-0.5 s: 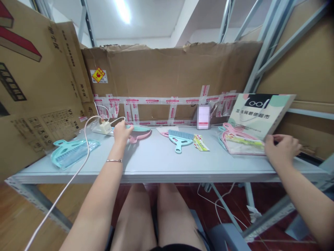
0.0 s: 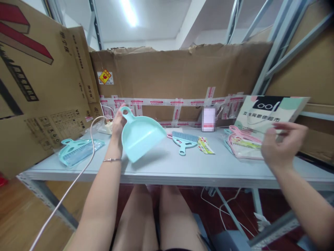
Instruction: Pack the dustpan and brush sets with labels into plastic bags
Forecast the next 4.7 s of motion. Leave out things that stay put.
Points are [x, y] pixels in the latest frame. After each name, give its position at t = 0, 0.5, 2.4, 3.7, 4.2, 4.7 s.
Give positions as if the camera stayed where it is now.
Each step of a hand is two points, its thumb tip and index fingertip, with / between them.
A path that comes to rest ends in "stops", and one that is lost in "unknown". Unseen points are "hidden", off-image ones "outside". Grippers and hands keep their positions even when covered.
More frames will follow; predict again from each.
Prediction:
teal dustpan: [141, 136] [161, 156] hidden [161, 155] stops
teal hand brush: [184, 141] [184, 141] [167, 151] [162, 153] stops
left hand: [121, 108]/[126, 105] [156, 126]/[163, 127] unknown
right hand: [263, 132]/[269, 126] [176, 143]/[176, 149] [169, 133]/[172, 131] [163, 134]/[162, 138] unknown

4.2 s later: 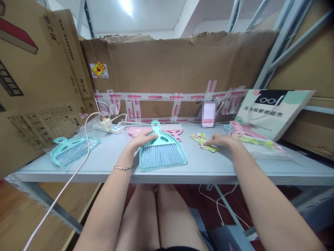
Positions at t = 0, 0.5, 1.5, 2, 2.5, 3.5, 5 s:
teal dustpan: [162, 151] [162, 151] [159, 148] [160, 142] [161, 140] [161, 130] [185, 136]
teal hand brush: [162, 149] [161, 149] [159, 144] [160, 140] [161, 138] [160, 129] [184, 135]
yellow-green paper label: [205, 142] [204, 142] [160, 150] [161, 147] [161, 145] [160, 132] [187, 137]
left hand: [160, 136]/[160, 134] [160, 136]/[160, 135] [159, 134]/[159, 134] [157, 132]/[158, 130] [156, 142]/[156, 130] [153, 128]/[148, 125] [139, 133]/[141, 135]

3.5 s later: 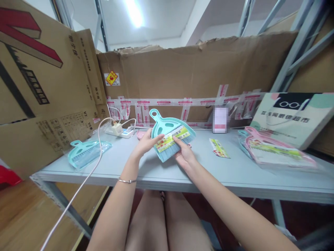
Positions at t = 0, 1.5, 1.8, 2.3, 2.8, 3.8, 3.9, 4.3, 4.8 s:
teal dustpan: [171, 135] [196, 142] [188, 144] [180, 151] [181, 146] [177, 145] [177, 145] [172, 147] [167, 149]
teal hand brush: [170, 135] [195, 141] [188, 144] [180, 151] [180, 146] [176, 144] [176, 145] [172, 146] [167, 148]
yellow-green paper label: [172, 138] [198, 144] [190, 145] [183, 150] [181, 147] [178, 148] [177, 148] [173, 150] [167, 151]
clear plastic bag: hidden hidden [149, 133] [159, 129] [162, 127] [169, 134] [168, 134] [166, 137] [163, 142]
left hand: [163, 133]/[158, 130] [149, 138]/[150, 139] [147, 138]/[144, 136] [152, 133]/[151, 136] [164, 140]/[165, 143] [158, 142]/[153, 132] unknown
right hand: [173, 137]/[176, 134] [197, 143]/[201, 139] [191, 144]/[194, 140] [184, 148]/[185, 145] [182, 146]/[185, 143] [179, 147]/[182, 144] [179, 147]/[182, 144] [175, 149]/[178, 145] [186, 145]/[189, 143]

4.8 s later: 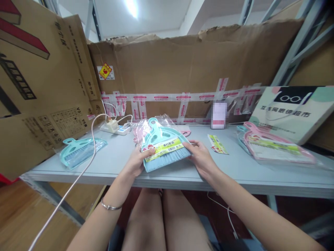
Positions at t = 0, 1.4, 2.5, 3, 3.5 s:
teal dustpan: [164, 146] [166, 145] [177, 157] [174, 157] [172, 157]
teal hand brush: [163, 145] [165, 144] [176, 155] [174, 156] [172, 155]
yellow-green paper label: [163, 149] [163, 143] [174, 156] [173, 158] [171, 158]
clear plastic bag: [160, 139] [166, 146] [177, 160] [175, 160] [172, 159]
left hand: [158, 150]/[156, 142] [158, 159]/[147, 137] [160, 201]/[156, 158] [155, 175]/[161, 174] [154, 166]/[154, 167]
right hand: [183, 142]/[187, 139] [181, 150]/[182, 151] [212, 179]/[216, 178] [206, 178]/[201, 179] [194, 163]/[198, 162]

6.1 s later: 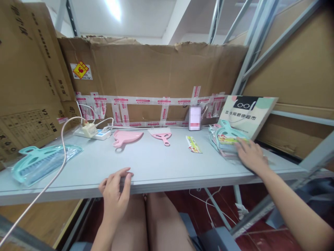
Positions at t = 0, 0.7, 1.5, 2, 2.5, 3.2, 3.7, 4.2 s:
pink dustpan: [127, 137] [127, 137] [119, 131] [140, 144] [150, 152] [144, 144] [142, 142] [144, 140]
pink hand brush with white bristles: [161, 135] [161, 135] [161, 135] [161, 135] [161, 135] [165, 137] [163, 136] [173, 125]
left hand: [129, 176]/[130, 171] [128, 169]/[127, 163] [110, 122]/[103, 116] [138, 112]/[142, 114] [148, 128]/[150, 129] [141, 137]/[142, 135] [140, 134]/[140, 132] [140, 133]/[143, 130]

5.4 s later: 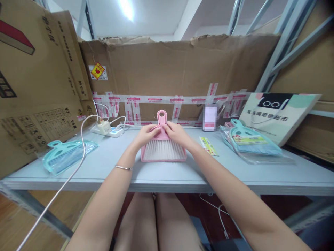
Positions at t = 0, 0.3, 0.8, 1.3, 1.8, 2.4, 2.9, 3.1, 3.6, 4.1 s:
yellow-green paper label: [208, 146] [208, 146] [208, 146] [208, 146] [208, 146] [207, 145] [186, 124] [159, 142] [162, 142] [162, 143]
left hand: [162, 129]/[160, 134] [162, 129]/[157, 136] [161, 128]/[155, 135] [160, 129]/[155, 136] [159, 129]/[153, 135] [159, 129]/[154, 135] [158, 130]/[153, 136] [157, 128]/[152, 134] [158, 128]/[154, 133] [159, 140]/[158, 131]
right hand: [163, 125]/[164, 131] [163, 127]/[165, 133] [165, 128]/[166, 134] [165, 129]/[165, 134] [202, 138]/[201, 135] [201, 141]/[206, 139] [183, 122]/[182, 118] [165, 137]/[169, 131] [169, 142]/[171, 136] [169, 141]/[172, 136]

